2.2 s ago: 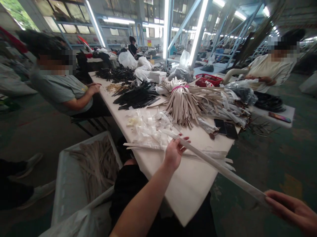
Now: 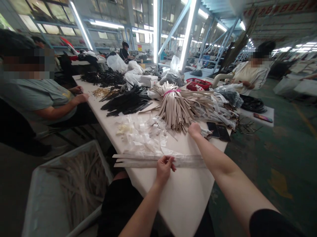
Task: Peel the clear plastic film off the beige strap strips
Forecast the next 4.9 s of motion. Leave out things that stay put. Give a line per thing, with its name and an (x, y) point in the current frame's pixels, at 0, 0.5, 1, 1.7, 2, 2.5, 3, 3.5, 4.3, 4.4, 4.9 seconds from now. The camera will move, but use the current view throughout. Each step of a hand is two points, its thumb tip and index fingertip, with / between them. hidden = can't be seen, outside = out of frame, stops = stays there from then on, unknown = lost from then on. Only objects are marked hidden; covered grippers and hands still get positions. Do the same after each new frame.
beige strap strip: (187, 125) (184, 130) (187, 145) (186, 145) (187, 145) (192, 153) (197, 164) (203, 166) (205, 166) (205, 164) (210, 159)
clear plastic film sleeve: (161, 143) (159, 145) (161, 146) (160, 148) (159, 148) (162, 148) (173, 137) (180, 145) (185, 147) (185, 146) (198, 152)
left hand: (174, 158)/(174, 160) (175, 160)/(174, 162) (171, 158)/(171, 161) (174, 159)/(176, 163) (172, 158)/(172, 162) (177, 161)/(176, 166) (192, 158)/(189, 163) (200, 157)/(197, 162) (204, 161)/(201, 164) (207, 162)/(204, 166) (204, 161)/(203, 156)
right hand: (189, 127)/(191, 126) (189, 144)/(186, 142) (182, 165)/(179, 168) (176, 166)/(178, 161) (178, 170)/(179, 166) (185, 170)/(185, 177) (195, 166)/(195, 173) (202, 166)/(199, 171) (205, 169)/(203, 174) (206, 168)/(205, 175) (220, 168)/(218, 168)

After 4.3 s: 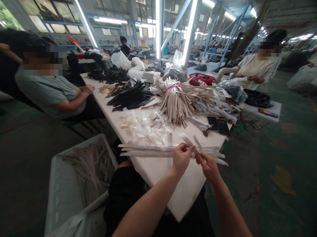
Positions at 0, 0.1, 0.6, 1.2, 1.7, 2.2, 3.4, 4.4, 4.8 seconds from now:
beige strap strip: (197, 152) (197, 151) (201, 146) (180, 147) (165, 151) (166, 152) (166, 151) (167, 154) (168, 154)
clear plastic film sleeve: (181, 136) (181, 135) (191, 140) (175, 145) (161, 151) (163, 151) (163, 151) (167, 154) (168, 155)
left hand: (197, 147)/(195, 151) (199, 148)/(197, 153) (196, 148)/(196, 143) (137, 128)/(140, 127) (177, 157)/(177, 145) (184, 151)/(185, 152) (185, 151)/(185, 151) (198, 156)/(198, 151) (182, 161)/(184, 158)
right hand: (197, 155)/(196, 160) (198, 155)/(198, 161) (210, 153)/(209, 155) (219, 155)/(219, 158) (197, 153)/(199, 156) (200, 149)/(194, 144) (198, 150)/(193, 142) (203, 153)/(204, 155) (195, 141)/(195, 141)

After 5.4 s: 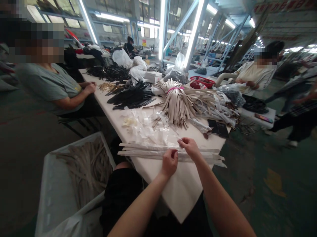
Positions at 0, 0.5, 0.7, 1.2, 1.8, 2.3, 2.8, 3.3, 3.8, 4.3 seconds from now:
clear plastic film sleeve: (169, 134) (168, 141) (166, 142) (167, 143) (166, 143) (173, 142) (171, 142) (171, 142) (169, 141) (167, 142)
left hand: (177, 153)/(179, 152) (179, 146)/(179, 148) (170, 137)/(168, 139) (157, 125)/(153, 124) (146, 123)/(145, 123) (140, 124)/(141, 123) unknown
right hand: (179, 141)/(179, 144) (180, 158)/(181, 161) (183, 161)/(184, 165) (188, 167)/(187, 169) (198, 161)/(195, 161) (212, 154)/(209, 153) (212, 153)/(211, 153) (213, 150)/(215, 145) (209, 151)/(210, 153) (189, 153)/(188, 152)

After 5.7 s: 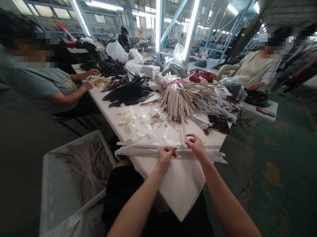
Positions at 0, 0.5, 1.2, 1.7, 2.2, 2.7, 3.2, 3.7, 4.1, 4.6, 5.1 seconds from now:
beige strap strip: (184, 130) (186, 130) (186, 130) (185, 129) (185, 130) (184, 128) (199, 135) (201, 144) (200, 144) (201, 144) (192, 147)
left hand: (177, 147)/(176, 150) (173, 146)/(174, 149) (173, 146)/(173, 149) (172, 145)/(173, 149) (174, 147)/(175, 148) (176, 147)/(176, 148) (172, 144)/(172, 145) (174, 142)/(174, 143) (179, 148)/(179, 150) (184, 148)/(184, 151) (187, 148)/(187, 151)
right hand: (186, 141)/(186, 136) (180, 153)/(180, 150) (181, 146)/(181, 147) (181, 147)/(180, 147) (181, 147)/(180, 146) (183, 140)/(182, 139) (195, 139)/(194, 138) (188, 146)/(189, 146) (190, 148)/(190, 147) (193, 147)/(193, 150) (196, 146)/(194, 147)

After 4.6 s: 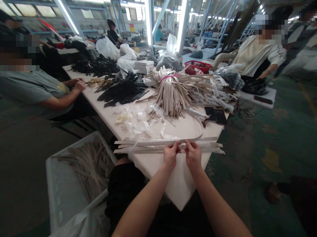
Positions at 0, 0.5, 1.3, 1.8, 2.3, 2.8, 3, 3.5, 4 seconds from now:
clear plastic film sleeve: (146, 143) (147, 142) (153, 142) (159, 142) (161, 141) stops
beige strap strip: (197, 138) (188, 141) (165, 142) (164, 142) stops
left hand: (179, 143)/(180, 145) (182, 142)/(183, 145) (185, 141)/(186, 145) (193, 148)/(193, 150) (175, 153)/(178, 148) (170, 150)/(172, 147) (170, 139)/(173, 139) (169, 137)/(171, 138) (170, 136)/(170, 137)
right hand: (188, 141)/(189, 143) (191, 139)/(190, 141) (199, 138)/(194, 136) (194, 142)/(193, 146) (193, 129)/(194, 128) (170, 125)/(170, 127) (173, 131)/(173, 133) (172, 133)/(174, 136) (176, 119)/(176, 122)

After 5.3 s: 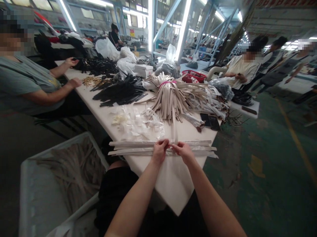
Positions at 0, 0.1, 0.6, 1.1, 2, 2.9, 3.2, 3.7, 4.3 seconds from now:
beige strap strip: (175, 128) (179, 128) (184, 128) (184, 127) (186, 126) (184, 126) (182, 127) (180, 127) (190, 130)
left hand: (168, 141)/(168, 141) (169, 141)/(168, 142) (170, 141)/(169, 142) (170, 140)/(171, 142) (168, 138)/(172, 142) (172, 140)/(173, 142) (170, 139)/(173, 140) (171, 139)/(174, 139) (176, 141)/(181, 141)
right hand: (172, 145)/(173, 146) (177, 144)/(176, 145) (179, 141)/(179, 142) (179, 140)/(179, 142) (179, 138)/(180, 141) (178, 138)/(179, 143) (177, 140)/(176, 144) (174, 140)/(174, 142) (181, 141)/(179, 141)

